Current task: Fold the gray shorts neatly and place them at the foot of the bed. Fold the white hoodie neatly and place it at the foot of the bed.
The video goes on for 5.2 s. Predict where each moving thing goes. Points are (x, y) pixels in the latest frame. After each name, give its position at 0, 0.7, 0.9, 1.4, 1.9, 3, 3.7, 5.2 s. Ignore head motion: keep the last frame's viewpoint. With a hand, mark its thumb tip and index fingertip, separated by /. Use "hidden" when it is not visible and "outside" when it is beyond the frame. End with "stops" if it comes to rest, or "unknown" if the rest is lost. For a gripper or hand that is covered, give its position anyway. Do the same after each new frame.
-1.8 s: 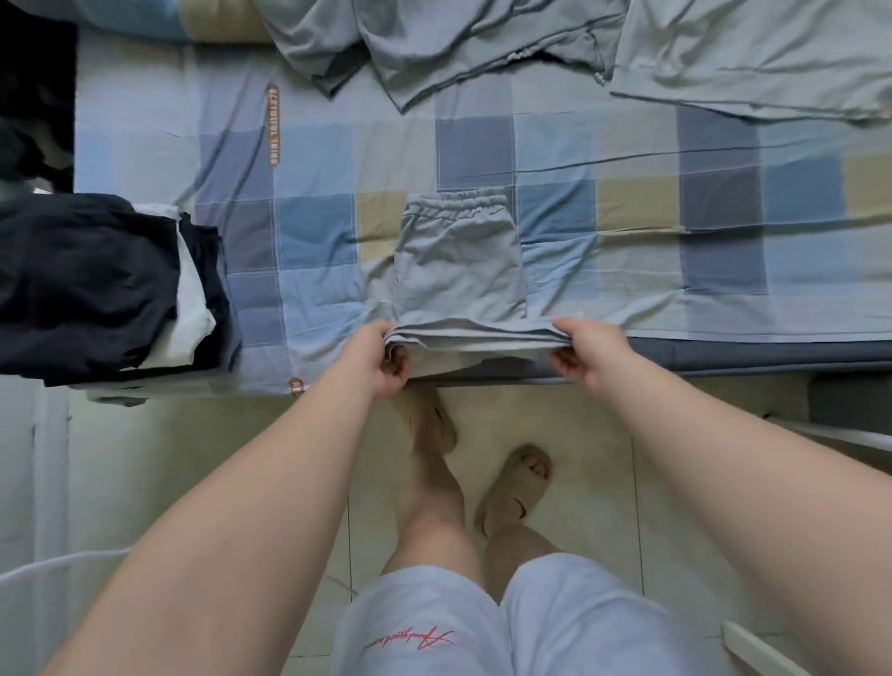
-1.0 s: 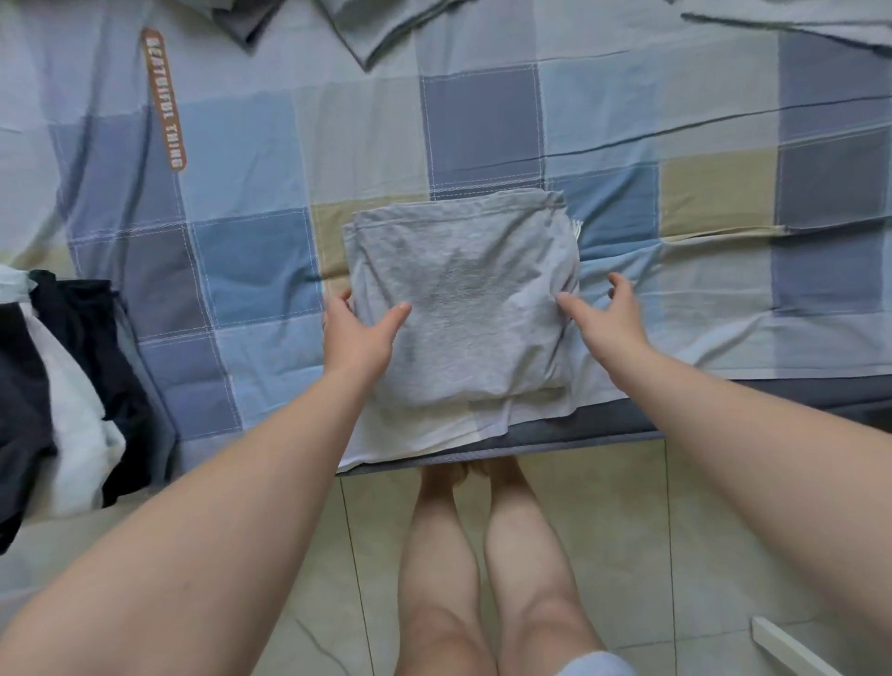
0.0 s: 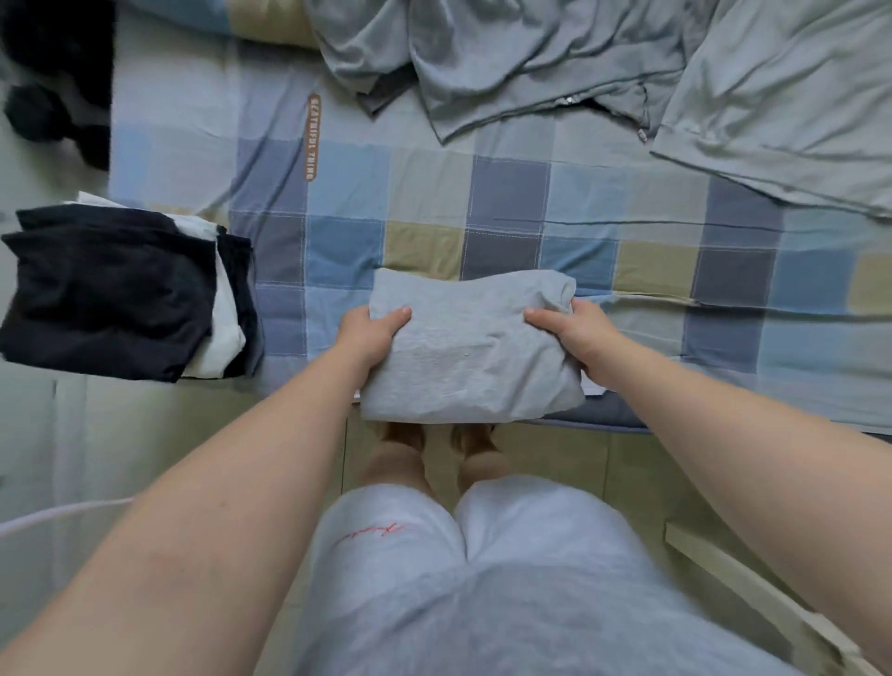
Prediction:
gray shorts: (471, 346) (281, 312) (219, 293) (224, 307) (250, 298) (158, 264) stops
left hand: (412, 307)/(401, 313) outside/(15, 287) outside (23, 294)/(18, 249) (98, 258)/(85, 225) (326, 213)/(315, 149) (622, 118)/(607, 74) (727, 150)/(737, 139)
right hand: (516, 310)/(531, 305) (133, 279)/(172, 270) (54, 259)/(87, 253) (49, 324)/(59, 260) (118, 302)/(124, 241) (437, 276)/(460, 176) (753, 202)/(784, 134) (803, 172)/(809, 159)

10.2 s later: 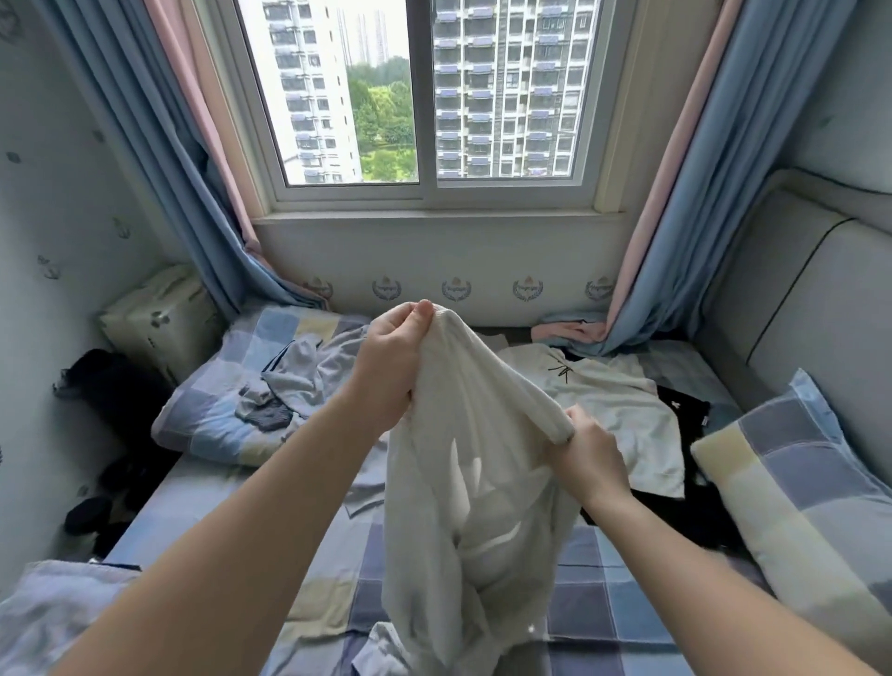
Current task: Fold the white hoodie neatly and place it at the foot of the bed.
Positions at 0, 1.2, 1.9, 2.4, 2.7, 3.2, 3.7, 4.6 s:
white zip hoodie with blue lettering: (471, 502) (518, 527) (505, 487) (521, 509) (551, 539) (497, 540) (548, 534) (471, 533)
left hand: (429, 303)/(448, 326) (515, 406)/(507, 418) (487, 326)/(500, 337) (526, 425)/(515, 373) (540, 398)/(548, 424) (511, 412)/(497, 399) (565, 525)/(550, 483) (489, 365)/(506, 370)
right hand: (558, 443)/(557, 441) (590, 407)/(609, 419) (604, 440)/(607, 449) (585, 382)/(565, 385) (574, 410)/(555, 395) (562, 437)/(548, 451) (580, 384)/(560, 395) (520, 529)/(524, 529)

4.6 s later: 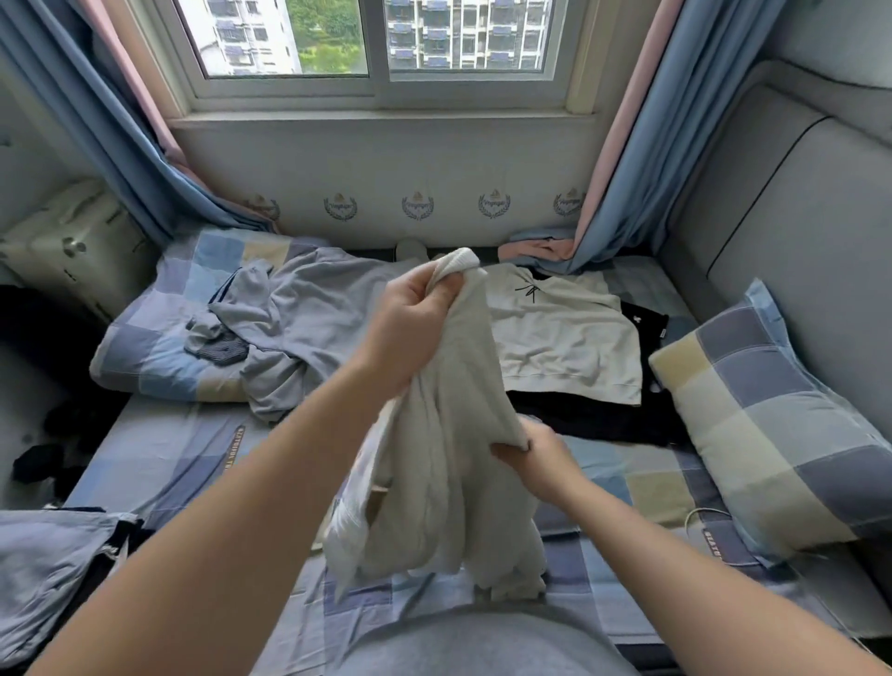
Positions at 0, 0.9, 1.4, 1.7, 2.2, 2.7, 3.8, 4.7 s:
white zip hoodie with blue lettering: (443, 453) (534, 479) (442, 458) (479, 461) (558, 453) (471, 483) (513, 463) (494, 454)
left hand: (458, 274)/(477, 278) (501, 354)/(488, 379) (393, 285)/(408, 306) (427, 327)/(411, 323) (453, 353)/(456, 376) (509, 307)/(523, 329) (437, 334)/(444, 354) (455, 378)/(463, 391)
right hand: (492, 445)/(496, 443) (534, 371)/(544, 357) (541, 431)/(551, 458) (532, 332)/(527, 363) (610, 276)/(595, 298) (492, 469)/(513, 416) (584, 371)/(599, 366) (524, 331)/(504, 354)

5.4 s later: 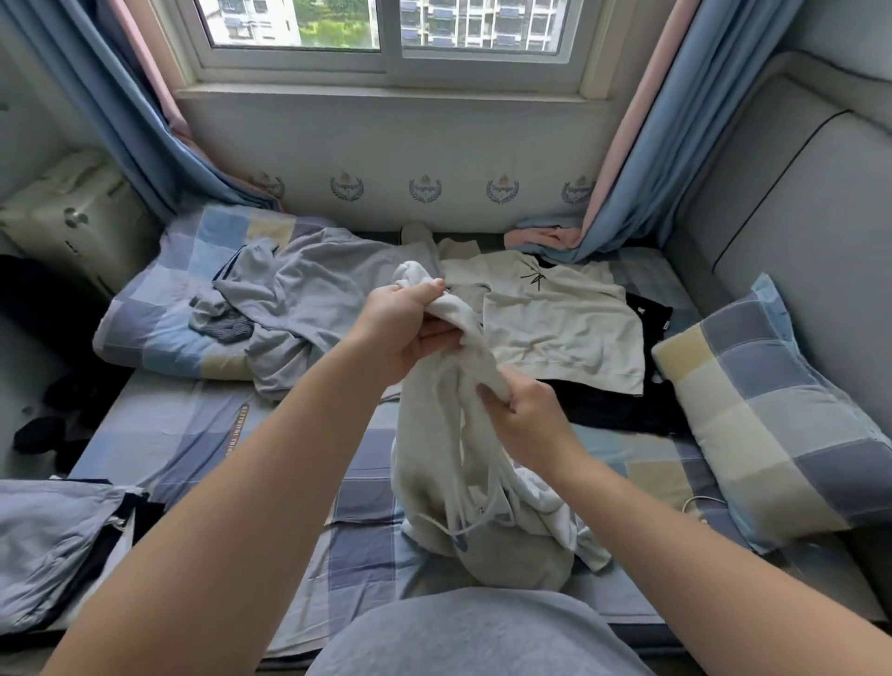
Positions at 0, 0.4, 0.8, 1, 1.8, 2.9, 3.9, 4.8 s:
white zip hoodie with blue lettering: (467, 446) (458, 452) (419, 453) (383, 474) outside (374, 360) (409, 474) (412, 476)
left hand: (443, 284)/(446, 295) (455, 385)/(460, 364) (367, 397)/(353, 412) (315, 398)/(312, 412) unknown
right hand: (470, 386)/(481, 395) (491, 320)/(492, 351) (500, 346)/(484, 368) (477, 409)/(498, 413) unknown

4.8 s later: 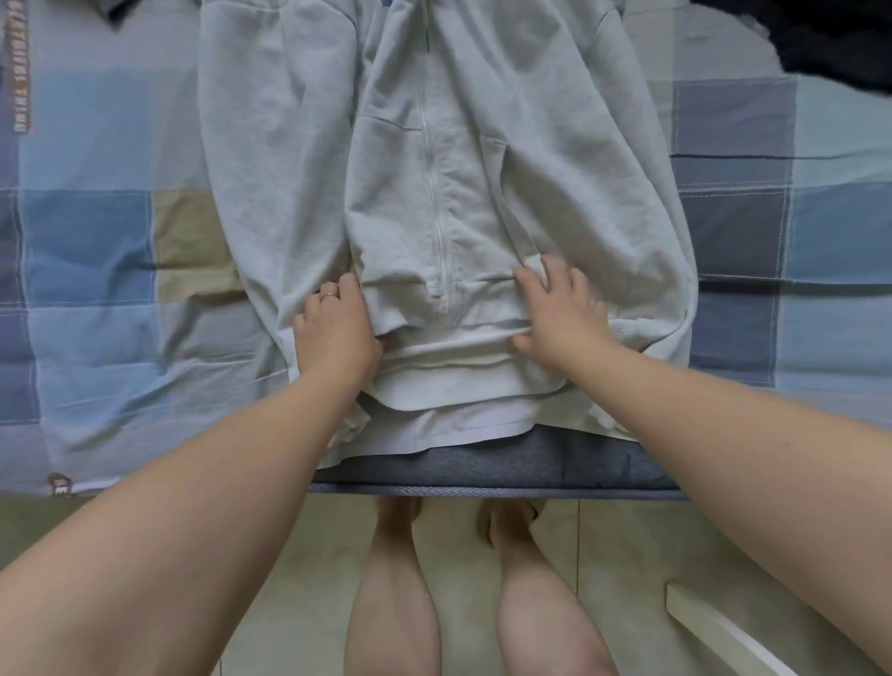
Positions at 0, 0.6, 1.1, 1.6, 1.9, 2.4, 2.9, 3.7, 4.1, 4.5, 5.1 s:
white zip hoodie with blue lettering: (446, 195) (460, 210) (450, 225) (427, 222) (437, 214) (433, 217) (414, 233) (452, 224) (466, 212) (467, 197) (469, 203)
left hand: (370, 333)/(348, 279) (293, 397)/(308, 388) (320, 347)/(264, 329) (105, 296)/(102, 276) (285, 388)/(284, 358) (260, 414)/(245, 410) (210, 449)/(235, 441) (588, 400)/(575, 337) (559, 388)/(558, 376) (586, 386)/(573, 370) (573, 389)/(570, 375)
right hand: (517, 336)/(519, 274) (635, 374)/(636, 364) (448, 423)/(432, 350) (378, 415)/(386, 371) (386, 385)/(390, 372) (392, 444)/(391, 366) (401, 420)/(388, 414) (629, 323)/(681, 281) (750, 321)/(745, 320) (769, 337)/(770, 289) (674, 358)/(688, 365)

